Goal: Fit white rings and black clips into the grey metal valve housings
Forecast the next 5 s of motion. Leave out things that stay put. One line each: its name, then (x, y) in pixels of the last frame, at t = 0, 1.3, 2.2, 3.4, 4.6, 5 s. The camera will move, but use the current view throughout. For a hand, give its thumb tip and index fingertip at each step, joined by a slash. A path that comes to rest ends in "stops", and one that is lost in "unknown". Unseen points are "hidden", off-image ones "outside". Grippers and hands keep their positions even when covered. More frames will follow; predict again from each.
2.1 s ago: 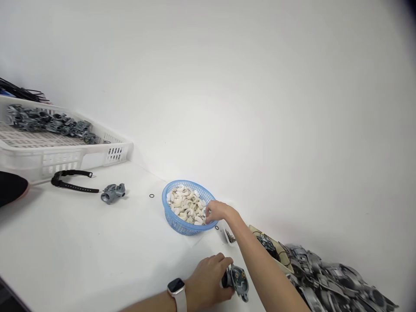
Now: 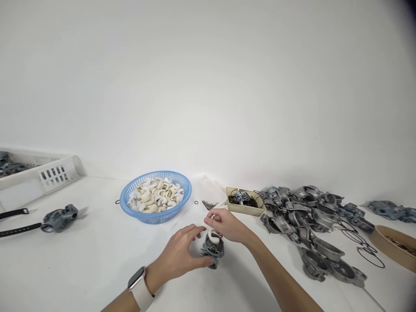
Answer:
white plastic ring: (214, 237) (213, 245) stops
left hand: (211, 262)/(208, 231) (212, 262)/(213, 240) (217, 267)/(213, 241) (216, 252)/(220, 242) (215, 250)/(216, 237) (217, 251)/(216, 238)
right hand: (205, 219)/(209, 226) (228, 217)/(222, 215) (205, 205)/(207, 202) (224, 238)/(227, 244) (223, 235)/(216, 235) (226, 243)/(218, 235)

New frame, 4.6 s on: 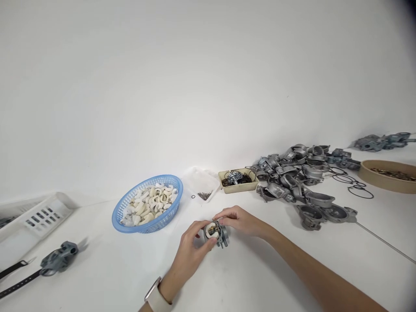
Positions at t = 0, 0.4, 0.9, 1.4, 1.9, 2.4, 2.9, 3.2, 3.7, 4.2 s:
right hand: (218, 220)/(212, 222) (223, 227)/(214, 222) (220, 235)/(217, 225) (220, 235)/(217, 226) (218, 223)/(219, 228) (218, 221)/(222, 225) (219, 220)/(222, 225) (218, 221)/(219, 226) (222, 225)/(219, 222) (224, 237)/(219, 225)

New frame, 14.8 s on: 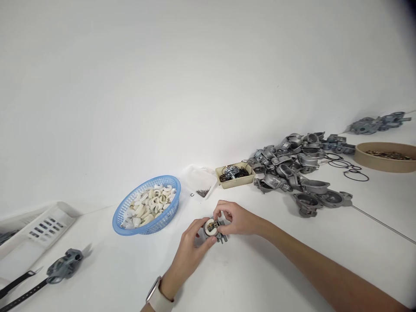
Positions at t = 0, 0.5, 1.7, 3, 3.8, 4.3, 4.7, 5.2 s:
right hand: (220, 231)/(216, 223) (222, 230)/(217, 223) (214, 238)/(211, 222) (215, 235)/(212, 221) (217, 237)/(213, 221) (216, 235)/(213, 220) stops

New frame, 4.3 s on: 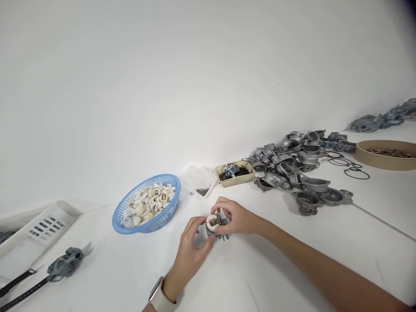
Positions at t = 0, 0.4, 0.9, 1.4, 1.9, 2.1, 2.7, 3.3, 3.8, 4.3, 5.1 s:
grey metal valve housing: (216, 227) (216, 227) (216, 226) (217, 227) (217, 226) (216, 226) (216, 226) (216, 227) (218, 228) (218, 224) (407, 190)
left hand: (211, 234)/(211, 221) (212, 234)/(211, 220) (212, 234)/(209, 220) (212, 234)/(210, 220) (213, 235)/(209, 219) (213, 234)/(209, 219) (213, 234)/(209, 219) (213, 236)/(209, 217) (212, 240)/(211, 221) (210, 237)/(209, 217) (216, 246)/(217, 225)
right hand: (216, 233)/(213, 219) (215, 233)/(212, 218) (216, 231)/(210, 219) (213, 222)/(212, 223) (214, 229)/(210, 219) (216, 233)/(211, 219) (214, 231)/(210, 218) (220, 240)/(213, 216) (224, 243)/(216, 221) (223, 236)/(216, 217) (401, 183)/(413, 184)

